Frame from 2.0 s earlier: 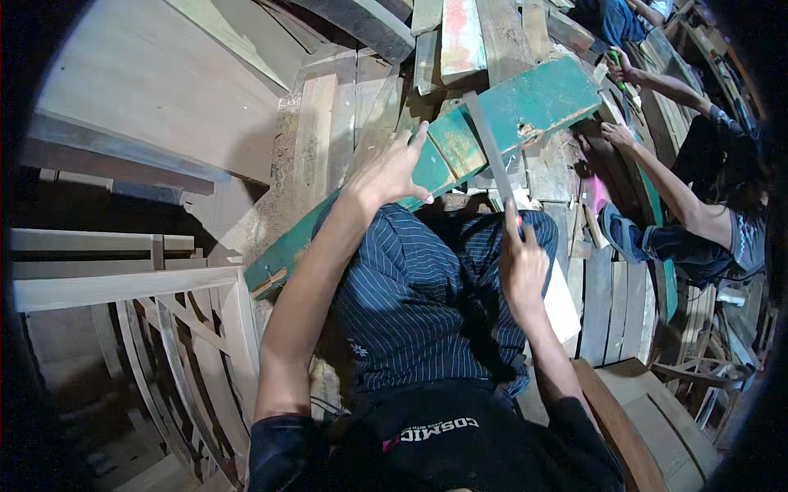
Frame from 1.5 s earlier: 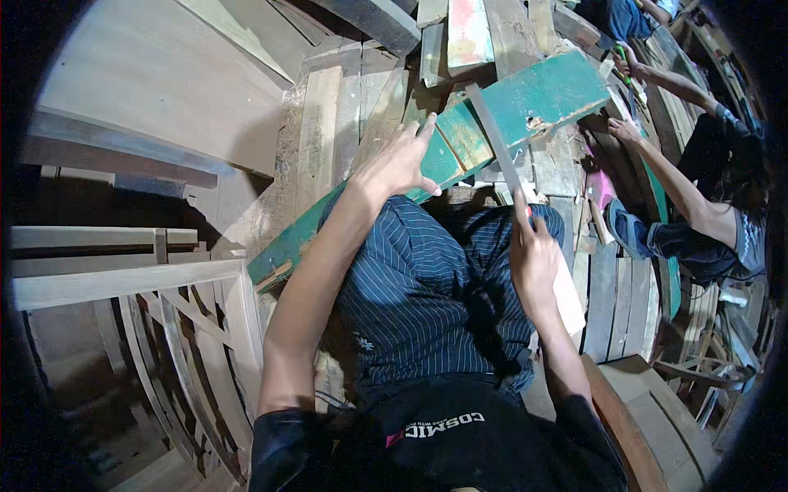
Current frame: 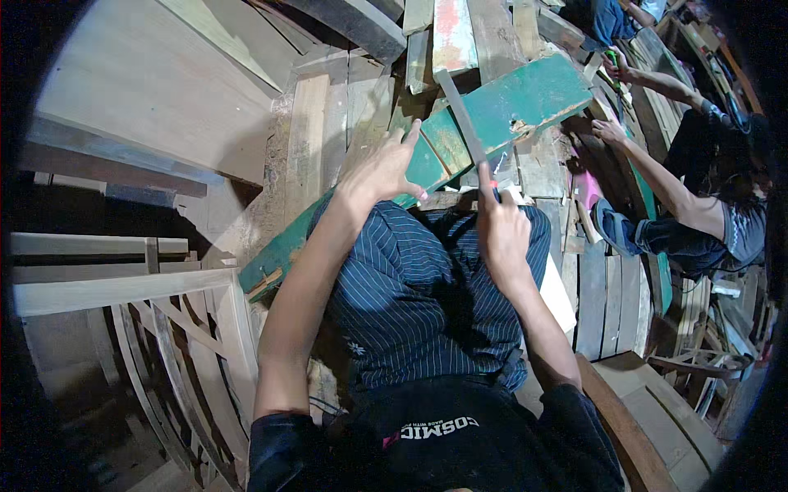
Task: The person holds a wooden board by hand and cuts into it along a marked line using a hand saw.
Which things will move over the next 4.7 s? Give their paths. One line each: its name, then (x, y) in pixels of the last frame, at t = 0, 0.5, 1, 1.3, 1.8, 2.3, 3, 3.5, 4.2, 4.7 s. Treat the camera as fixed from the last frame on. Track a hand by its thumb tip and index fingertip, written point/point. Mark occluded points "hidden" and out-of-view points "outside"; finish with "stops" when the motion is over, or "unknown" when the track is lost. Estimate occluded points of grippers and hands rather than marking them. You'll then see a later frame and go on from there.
flat metal file with red and black handle: (472, 140) (485, 135) (576, 209) (569, 212) (566, 210) (559, 206) (550, 203) (548, 209) (552, 207) (542, 213)
left hand: (420, 198)/(416, 119) (419, 195)/(412, 122) (422, 157)/(396, 108) (414, 157)/(395, 112) (409, 153)/(388, 109) (403, 154)/(386, 117) (415, 145)/(388, 84) (509, 169)/outside unknown
right hand: (494, 209)/(488, 162) (502, 196)/(505, 162) (543, 241)/(555, 236) (538, 242)/(551, 237) (540, 239)/(551, 234) (534, 235)/(543, 229) (528, 230)/(535, 225) (529, 231)/(534, 227) (533, 229)/(537, 227) (527, 232)/(534, 225)

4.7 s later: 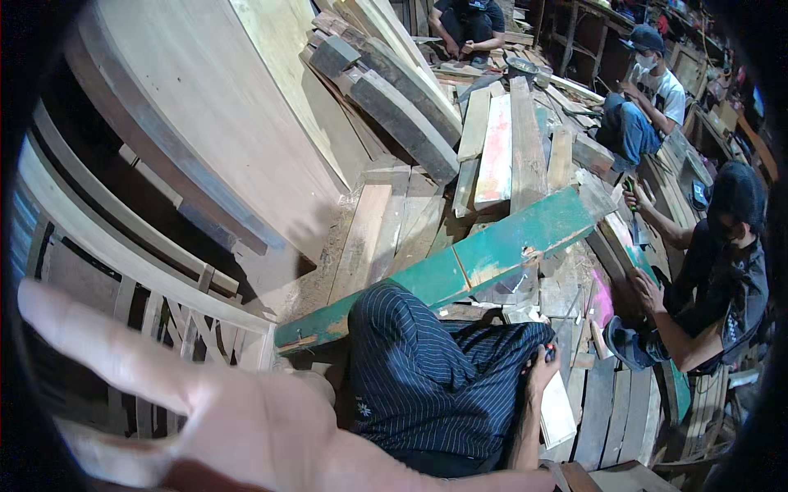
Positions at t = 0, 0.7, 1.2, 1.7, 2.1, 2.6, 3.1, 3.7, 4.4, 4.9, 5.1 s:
flat metal file with red and black handle: (557, 330) (561, 328) (562, 330) (561, 332) (567, 328) (564, 331) (577, 312) (493, 258) (488, 264) (492, 259) (500, 296)
left hand: (132, 304)/(108, 289) (202, 351)/(116, 424) (195, 322)/(118, 477) unknown
right hand: (541, 346)/(548, 341) (543, 344)/(551, 339) (545, 346)/(553, 341) (546, 345)/(553, 341) (549, 345)/(555, 340) (549, 345)/(556, 342) (550, 356)/(566, 342) (495, 317)/(502, 287) (496, 332)/(501, 291) (500, 318)/(506, 277) (511, 356)/(512, 318)

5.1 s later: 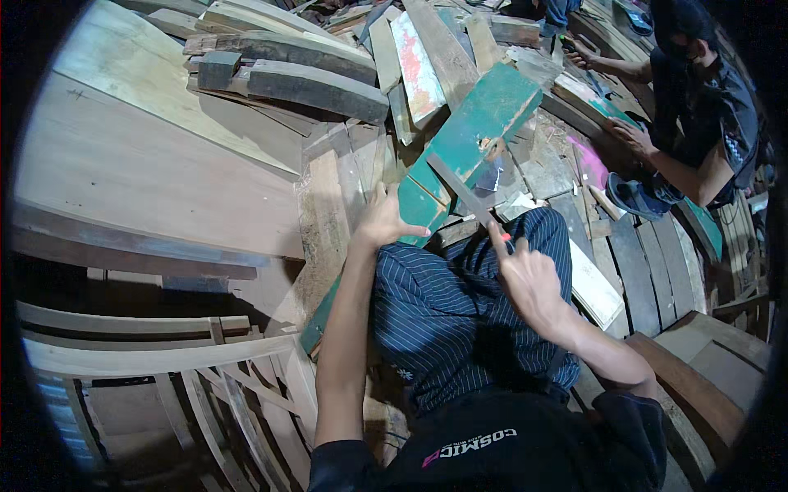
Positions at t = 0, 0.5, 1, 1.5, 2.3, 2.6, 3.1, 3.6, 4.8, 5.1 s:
flat metal file with red and black handle: (474, 204) (450, 176) (488, 165) (473, 111) (446, 127) (451, 131) (480, 191) (475, 203) (466, 223) (466, 221)
right hand: (516, 259)/(499, 221) (486, 229)/(472, 187) (513, 224)/(510, 182) (495, 112)/(491, 99) (463, 121)/(464, 116) (482, 136)/(464, 126) (522, 229)/(510, 200) (490, 248)/(495, 234) (469, 255)/(474, 261) (468, 254)/(473, 261)

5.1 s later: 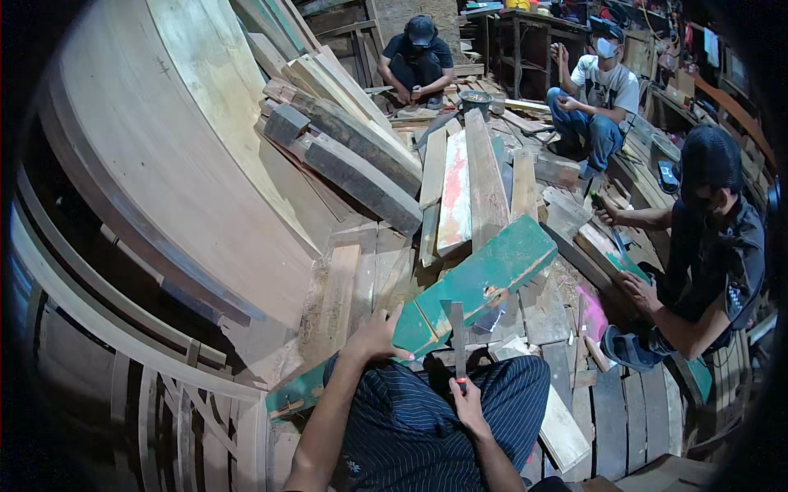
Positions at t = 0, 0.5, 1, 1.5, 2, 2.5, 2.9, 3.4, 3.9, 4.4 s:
flat metal file with red and black handle: (459, 351) (459, 351) (460, 353) (468, 353) (477, 351) (475, 354) (474, 353) (473, 356) (473, 354) (480, 351)
right hand: (451, 381)/(454, 388) (451, 381)/(453, 388) (451, 382)/(453, 388) (455, 382)/(458, 389) (461, 380)/(462, 391) (458, 383)/(460, 391) (458, 383)/(460, 392) (460, 385)/(462, 390) (459, 383)/(462, 387) (489, 400)/(504, 378)

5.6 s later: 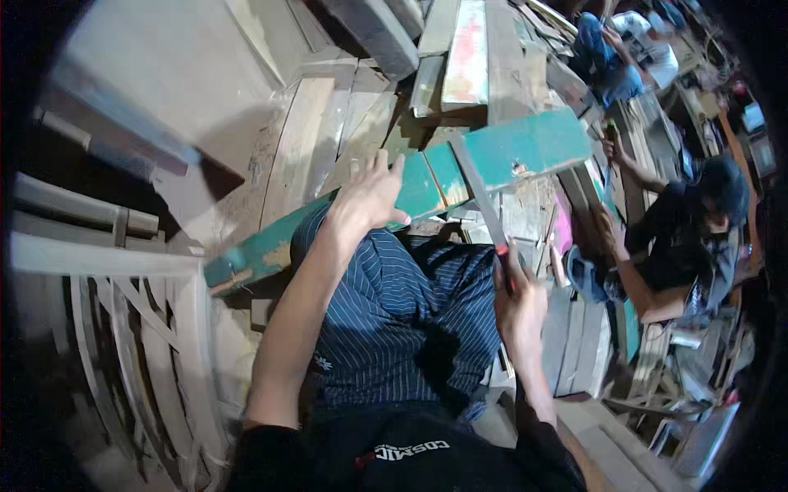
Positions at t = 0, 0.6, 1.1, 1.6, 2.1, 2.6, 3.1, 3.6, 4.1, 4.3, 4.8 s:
flat metal file with red and black handle: (486, 210) (480, 230) (483, 242) (480, 228) (472, 221) (458, 190) (450, 175) (484, 213) (459, 213) (454, 225) (445, 231)
left hand: (403, 222)/(400, 154) (397, 224)/(391, 157) (402, 223)/(392, 155) (396, 222)/(386, 155) (399, 221)/(387, 157) (403, 225)/(389, 164) (404, 220)/(391, 163) (406, 219)/(392, 156) (399, 219)/(384, 164) (406, 166)/(394, 144) (365, 199)/(345, 176)
right hand: (503, 268)/(515, 243) (491, 295)/(508, 268) (492, 304)/(509, 270) (492, 291)/(509, 257) (488, 284)/(504, 250) (470, 246)/(485, 218) (462, 227)/(481, 197) (494, 279)/(510, 256) (456, 266)/(475, 248) (449, 273)/(460, 263) (440, 274)/(444, 271)

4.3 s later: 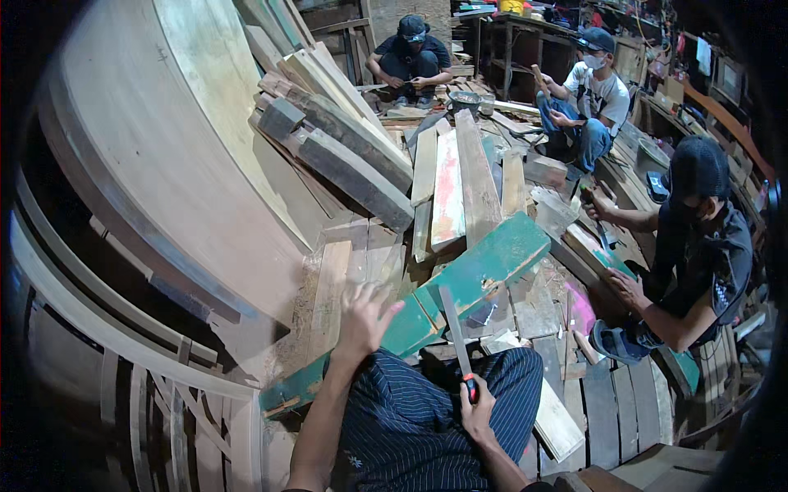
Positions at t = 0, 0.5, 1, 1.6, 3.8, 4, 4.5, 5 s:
left hand: (396, 307)/(387, 291) (367, 335)/(350, 321) (381, 340)/(331, 303) (381, 343)/(327, 303) unknown
right hand: (463, 385)/(472, 374) (458, 388)/(461, 385) (462, 383)/(465, 382) (464, 384)/(467, 383) (462, 389)/(467, 387) (459, 382)/(463, 380) stops

